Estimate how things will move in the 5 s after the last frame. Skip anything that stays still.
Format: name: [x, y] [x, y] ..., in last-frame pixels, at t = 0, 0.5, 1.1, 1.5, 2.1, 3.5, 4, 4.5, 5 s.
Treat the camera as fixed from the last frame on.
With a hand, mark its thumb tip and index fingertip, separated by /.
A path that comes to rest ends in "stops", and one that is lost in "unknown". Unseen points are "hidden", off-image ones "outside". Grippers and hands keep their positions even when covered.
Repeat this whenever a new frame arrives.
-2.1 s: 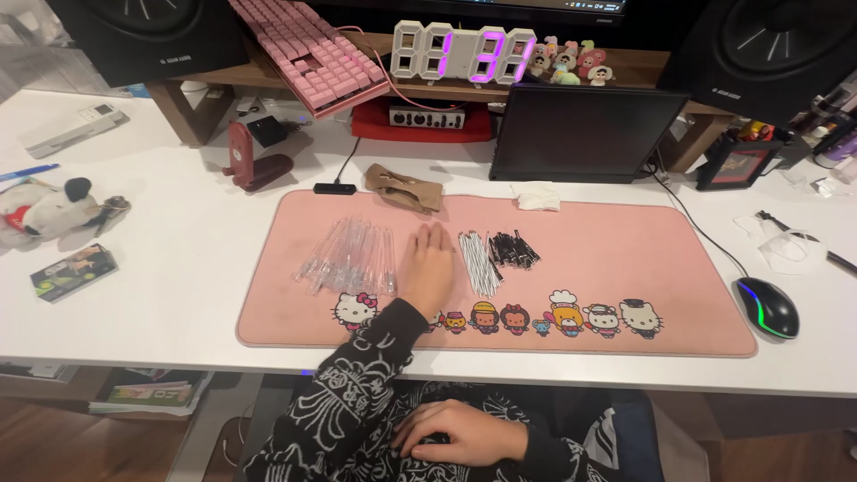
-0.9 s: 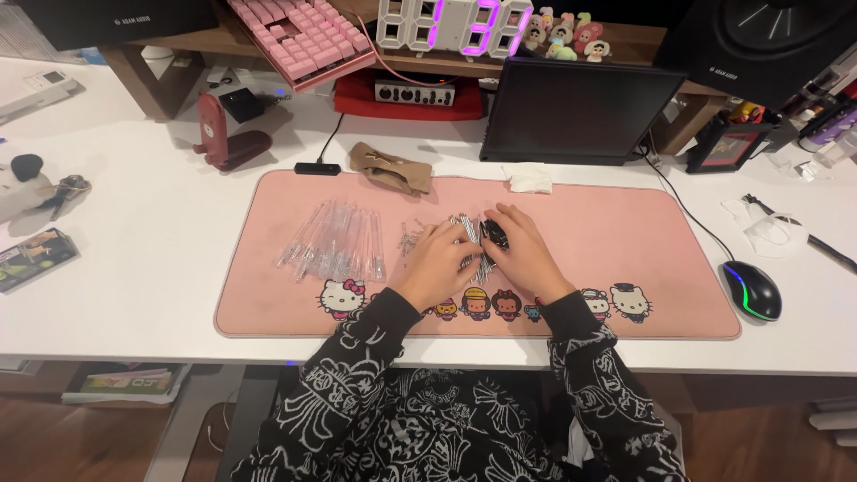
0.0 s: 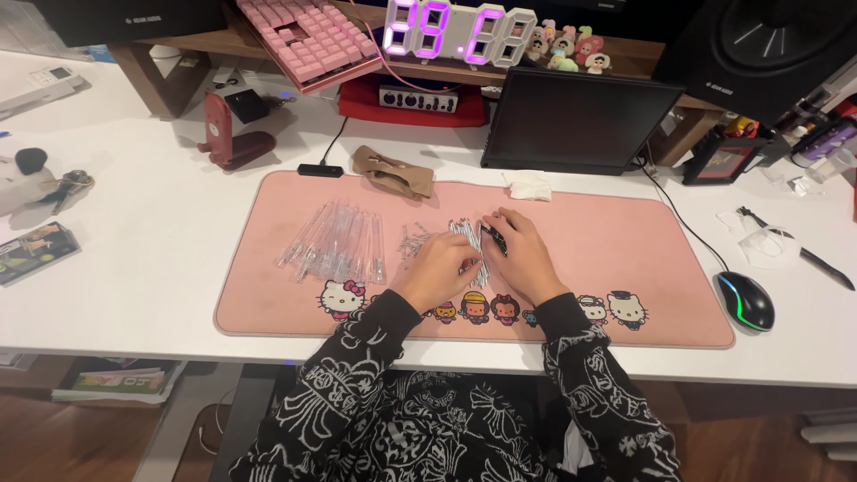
brown sandpaper piece: [399, 174] [399, 174] [399, 174] [399, 174] [399, 174] [414, 148] [450, 155] [449, 160] [454, 162]
clear pen barrel: hidden hidden hidden hidden hidden [301, 190] [432, 157] [431, 171] [438, 183]
left hand: [479, 266]/[480, 262] [484, 268]/[485, 258] [485, 267]/[483, 260] [482, 265]/[481, 257] [451, 222]/[448, 206] [296, 203]/[287, 207] [425, 173]/[426, 170] [441, 185]/[440, 178] [446, 195]/[438, 192]
right hand: [487, 241]/[484, 218] [489, 233]/[481, 220] [484, 235]/[482, 221] [493, 231]/[486, 218] [491, 226]/[492, 209] [419, 144]/[418, 136] [457, 168]/[457, 157] [443, 170]/[443, 161] [462, 157]/[457, 161]

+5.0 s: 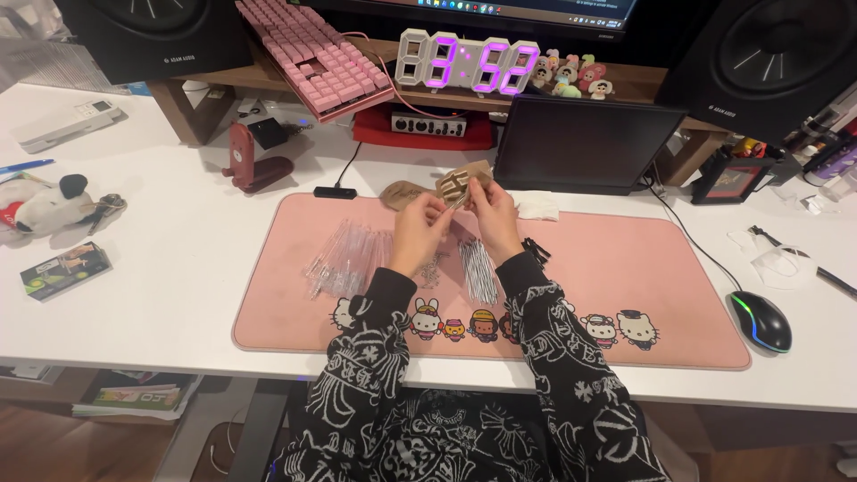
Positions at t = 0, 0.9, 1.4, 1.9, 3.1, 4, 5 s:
clear pen barrel: [446, 204] [442, 195] [448, 196] [449, 196] [450, 195] [432, 193] [450, 201]
left hand: [454, 215]/[447, 212] [454, 205]/[446, 206] [453, 205]/[450, 212] [457, 208]/[453, 213] [446, 199]/[448, 202] [443, 193]/[446, 190] [453, 205]/[460, 220]
right hand: [470, 179]/[464, 182] [451, 183]/[446, 182] [463, 177]/[457, 177] [470, 176]/[465, 174] [492, 165]/[485, 168] [471, 173]/[467, 177] [475, 173]/[468, 174]

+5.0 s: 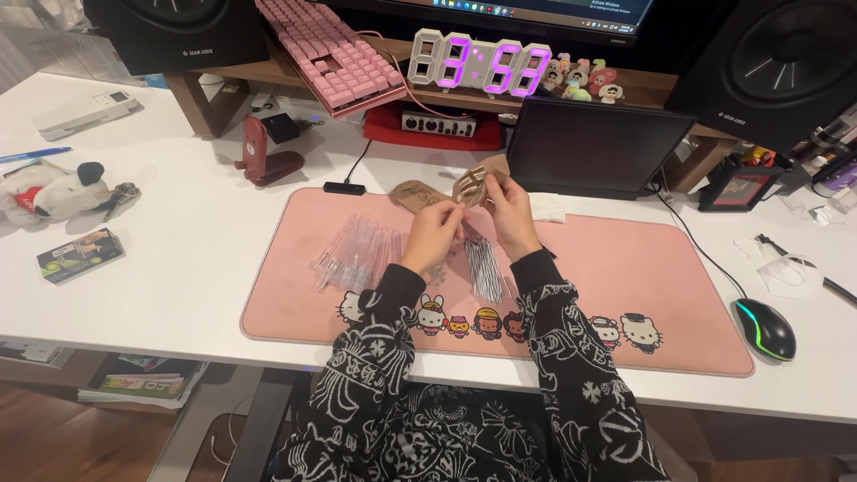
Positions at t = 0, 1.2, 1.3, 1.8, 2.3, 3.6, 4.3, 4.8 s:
clear pen barrel: [459, 199] [467, 196] [469, 197] [468, 197] [467, 199] [445, 184] [461, 199] [462, 198]
left hand: [462, 203]/[469, 218] [466, 209]/[467, 212] [468, 210]/[467, 212] [467, 211]/[466, 210] [470, 211]/[469, 211] [451, 188]/[447, 181] [458, 201]/[467, 209] [460, 200]/[463, 207]

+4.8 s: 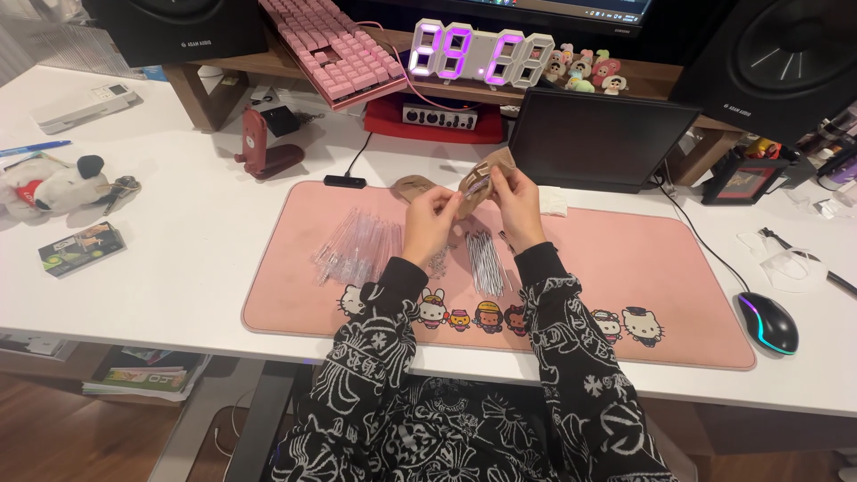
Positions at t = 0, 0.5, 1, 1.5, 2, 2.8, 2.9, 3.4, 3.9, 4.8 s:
brown sandpaper piece: [483, 178] [486, 179] [488, 178] [453, 188] stops
clear pen barrel: [463, 193] [461, 198] [450, 180] [425, 162] [431, 164] [434, 166] [434, 166] [435, 167] [429, 169] [422, 170]
small metal spring: hidden hidden hidden hidden hidden hidden hidden [469, 194] [490, 183] [499, 177]
left hand: [461, 195]/[464, 202] [468, 204]/[461, 195] [449, 183]/[446, 178] [422, 167]/[418, 163] [431, 172]/[424, 164] [430, 171]/[425, 163] [430, 171]/[426, 164] [432, 171]/[426, 161] [425, 169]/[441, 178] [426, 172]/[436, 157]
right hand: [488, 163]/[484, 168] [491, 166]/[488, 171] [503, 167]/[499, 171] [448, 213]/[446, 206] [439, 235]/[441, 230] [440, 226]/[444, 221] [444, 222]/[447, 219] [470, 203]/[464, 189] [496, 177]/[494, 171] [503, 172]/[505, 166]

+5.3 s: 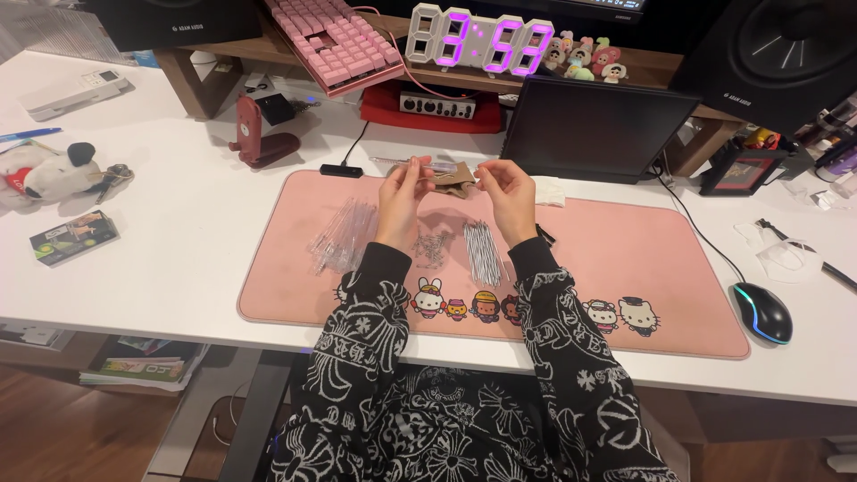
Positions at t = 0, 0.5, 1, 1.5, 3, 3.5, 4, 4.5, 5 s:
clear pen barrel: [416, 162] [424, 166] [427, 167] [432, 171] [437, 173] stops
left hand: [416, 159]/[427, 157] [428, 163]/[438, 162] [433, 165]/[442, 165] [439, 168]/[446, 169] [445, 170]/[453, 171] [445, 169]/[453, 171] [444, 171]/[452, 171] [445, 172]/[451, 169] [451, 173]/[456, 171]

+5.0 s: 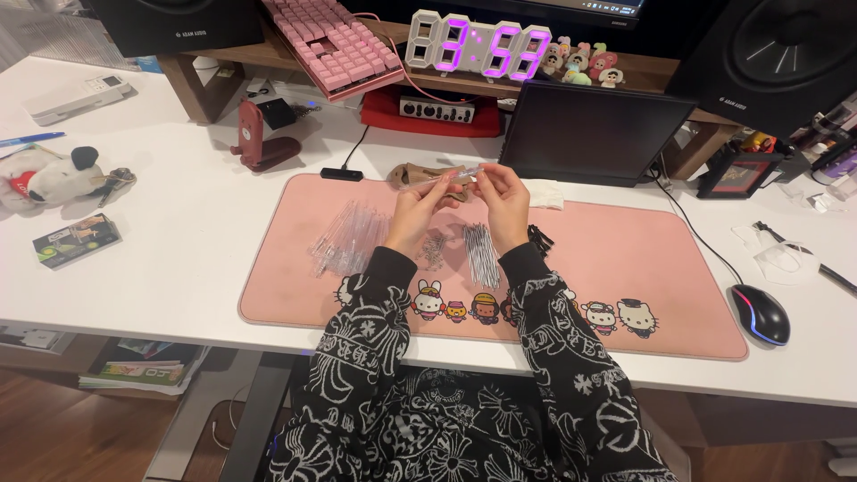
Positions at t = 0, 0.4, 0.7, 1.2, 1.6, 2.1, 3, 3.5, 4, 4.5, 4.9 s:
brown sandpaper piece: [451, 183] [451, 183] [451, 183] [451, 183] [451, 183] [451, 183] [451, 183] [451, 183] [451, 183] [451, 183] [418, 174]
clear pen barrel: [442, 179] [462, 176] [479, 177] [486, 189] [476, 195] [451, 211] [461, 299] stops
white ink refill: hidden hidden hidden hidden hidden hidden hidden hidden [469, 189] [406, 166] [397, 164]
left hand: [450, 176]/[456, 174] [443, 171]/[451, 170] [456, 184]/[461, 182] [476, 211]/[476, 203] [474, 202]/[478, 203] [445, 224]/[444, 217] [448, 308]/[444, 300] [448, 313]/[445, 298] [457, 222]/[453, 219] [407, 193]/[410, 194] [400, 189]/[403, 191]
right hand: [479, 173]/[481, 164] [495, 166]/[498, 158] [507, 163]/[510, 156] [508, 163]/[508, 155] [488, 168]/[489, 158] [494, 187]/[493, 177] [499, 241]/[501, 240] [493, 233]/[502, 239] [471, 189]/[469, 192] [418, 163]/[419, 156] [418, 177]/[418, 171]

